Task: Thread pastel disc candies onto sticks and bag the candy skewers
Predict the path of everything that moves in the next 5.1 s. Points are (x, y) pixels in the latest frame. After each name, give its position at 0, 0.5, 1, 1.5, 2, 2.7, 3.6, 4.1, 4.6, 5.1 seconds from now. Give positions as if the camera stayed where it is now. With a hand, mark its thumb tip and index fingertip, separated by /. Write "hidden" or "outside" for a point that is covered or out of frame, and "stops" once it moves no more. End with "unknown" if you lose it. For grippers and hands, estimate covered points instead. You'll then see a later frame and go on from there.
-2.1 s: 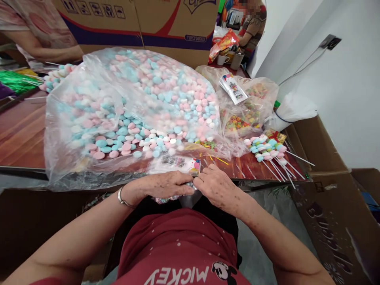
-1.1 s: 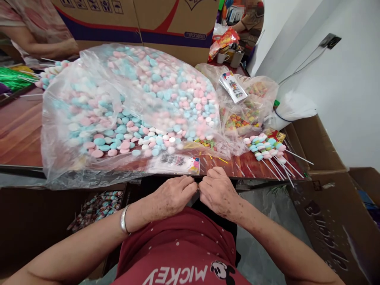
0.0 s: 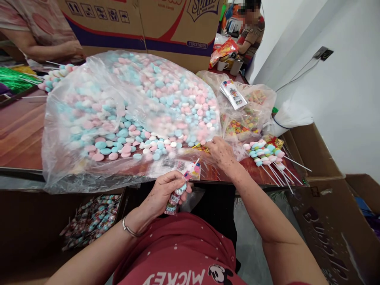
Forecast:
candy skewer in printed wrapper: (178, 196) (188, 191) (186, 189) (175, 206) (184, 205) (196, 204) (191, 188) hidden hidden hidden
clear printed candy wrapper: (175, 165) (175, 165) (175, 165) (175, 165) (175, 165) (175, 165) (175, 165) (175, 165) (180, 168) (199, 183)
gold twist tie: (206, 147) (200, 169) (195, 171) hidden hidden (205, 179) (187, 195) hidden hidden hidden
left hand: (188, 179)/(183, 185) (198, 176)/(194, 181) (197, 174)/(190, 177) (194, 209)/(193, 207) (197, 204)/(193, 201) (210, 180)/(204, 185) (173, 188)/(188, 200) unknown
right hand: (203, 152)/(206, 148) (204, 162)/(197, 164) (199, 174)/(192, 179) (197, 196)/(195, 203) (203, 199)/(201, 203) (208, 186)/(203, 188) (192, 197)/(186, 203) (193, 171)/(190, 171) (200, 166)/(196, 166) (208, 185)/(211, 171)

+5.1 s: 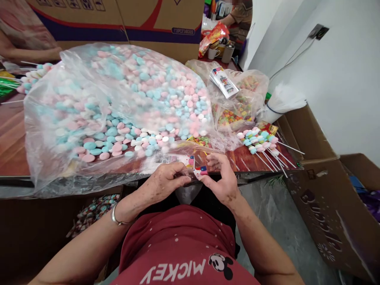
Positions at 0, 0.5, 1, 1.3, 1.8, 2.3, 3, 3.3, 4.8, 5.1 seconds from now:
clear printed candy wrapper: (191, 174) (191, 183) (188, 187) (187, 186) (186, 196) (179, 186) (171, 191) (175, 191) (173, 183) (176, 175)
pastel candy skewer: hidden hidden hidden (265, 135) (267, 137) (258, 136) (207, 173) (208, 173) (203, 171) (198, 171)
left hand: (190, 177)/(187, 181) (191, 179)/(186, 189) (191, 181)/(189, 187) (189, 182)/(190, 187) (187, 190)/(189, 197) (180, 182)/(181, 189) (178, 185)/(177, 192) (182, 188)/(178, 195) (181, 169)/(183, 173) (182, 169)/(183, 171)
right hand: (202, 175)/(203, 162) (203, 172)/(206, 182) (200, 174)/(202, 182) (193, 185)/(198, 171) (286, 148)/(283, 146) (282, 152)/(275, 148) (241, 172)/(229, 168) (238, 171)/(228, 167) (232, 172)/(224, 170) (227, 174)/(220, 172)

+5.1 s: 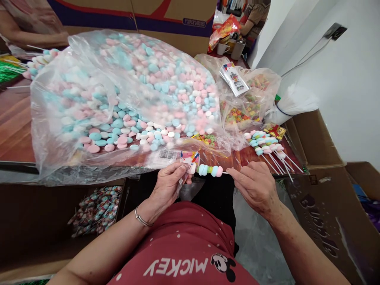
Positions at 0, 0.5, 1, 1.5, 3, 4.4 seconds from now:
clear printed candy wrapper: (182, 173) (184, 170) (181, 165) (176, 178) (176, 185) (178, 188)
pastel candy skewer: (206, 169) (201, 167) (206, 162) (213, 162) (212, 171) (214, 171)
left hand: (189, 166)/(189, 168) (188, 163)/(187, 164) (180, 161)/(182, 161) (182, 172)/(182, 180) (185, 179)/(182, 185) (186, 183)/(182, 189)
right hand: (235, 175)/(227, 172) (225, 176)/(217, 172) (231, 172)/(223, 172) (244, 169)/(235, 164) (239, 173)/(231, 171) (240, 169)/(234, 168)

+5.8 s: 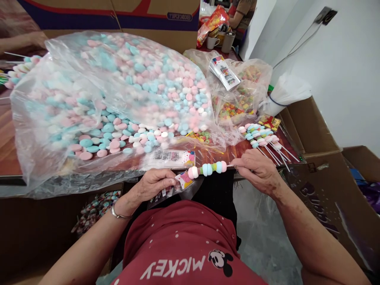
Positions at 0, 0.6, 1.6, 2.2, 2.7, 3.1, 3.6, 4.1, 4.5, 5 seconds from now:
clear printed candy wrapper: (172, 187) (172, 189) (171, 185) (168, 161) (167, 156) (151, 138) (166, 118) (169, 110) (171, 109) (166, 107)
pastel candy skewer: (208, 169) (207, 177) (206, 174) (203, 149) (195, 147) (185, 143) (188, 134) (186, 134) (183, 139) (187, 135)
left hand: (178, 181)/(178, 187) (182, 181)/(177, 188) (180, 177)/(176, 183) (175, 153)/(172, 160) (179, 147)/(178, 154) (171, 130)/(170, 133) (158, 104)/(168, 105) (176, 96)/(176, 102) (182, 100)/(185, 110) (179, 109)/(181, 117)
right hand: (237, 164)/(231, 168) (235, 172)/(229, 172) (235, 166)/(230, 167) (231, 141)/(224, 145) (220, 142)/(215, 146) (212, 150)/(206, 154) (206, 152)/(200, 158) (204, 152)/(198, 150) (195, 156)/(189, 160) (205, 155)/(196, 151)

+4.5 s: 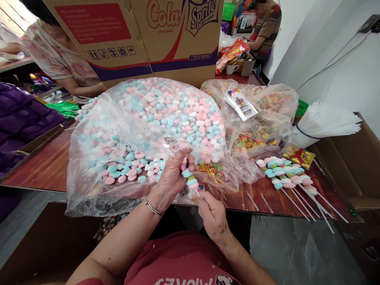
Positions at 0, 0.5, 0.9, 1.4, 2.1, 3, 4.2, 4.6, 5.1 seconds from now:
clear printed candy wrapper: (177, 153) (173, 150) (169, 151) (173, 151) (170, 154) (187, 150) (174, 172) (177, 175) (171, 176)
pastel candy skewer: (189, 177) (193, 173) (185, 177) (187, 178) (184, 179) (193, 172) (176, 174) (177, 175) (171, 176)
left hand: (186, 147)/(192, 150) (184, 154)/(187, 158) (179, 148)/(180, 147) (184, 152)/(187, 154) (178, 145)/(179, 147) (195, 164)/(193, 162) (170, 146)/(171, 151) (180, 157)/(175, 167) (186, 172)/(180, 174)
right hand: (200, 198)/(193, 202) (210, 198)/(201, 192) (204, 202)/(194, 194) (196, 201)/(190, 210) (199, 205)/(192, 207) (201, 198)/(193, 203) (196, 204)/(192, 208) (199, 194)/(193, 197) (183, 191)/(178, 188)

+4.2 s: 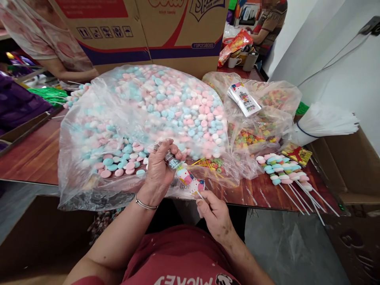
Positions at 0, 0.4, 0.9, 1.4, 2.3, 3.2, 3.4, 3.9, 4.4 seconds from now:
clear printed candy wrapper: (177, 166) (179, 170) (174, 171) (168, 207) (169, 216) (174, 193) (186, 195) (182, 199) (172, 210)
pastel candy skewer: (179, 169) (179, 170) (174, 171) (168, 207) (169, 216) (174, 193) (186, 195) (182, 199) (172, 210)
gold twist tie: hidden hidden hidden hidden hidden (211, 164) (200, 175) (196, 179) (198, 175)
left hand: (174, 139)/(174, 145) (184, 151)/(177, 161) (190, 166)/(184, 169) (185, 186)/(179, 181) (195, 209)/(186, 216) (188, 178)/(183, 182) (198, 180)/(193, 185) (198, 183)/(192, 184) (194, 215)/(196, 211)
right hand: (198, 198)/(194, 202) (201, 189)/(194, 192) (185, 186)/(180, 182) (192, 190)/(194, 197) (195, 201)/(196, 205) (216, 167)/(211, 170) (204, 173)/(199, 177) (198, 184)/(197, 190) (197, 208)/(192, 210)

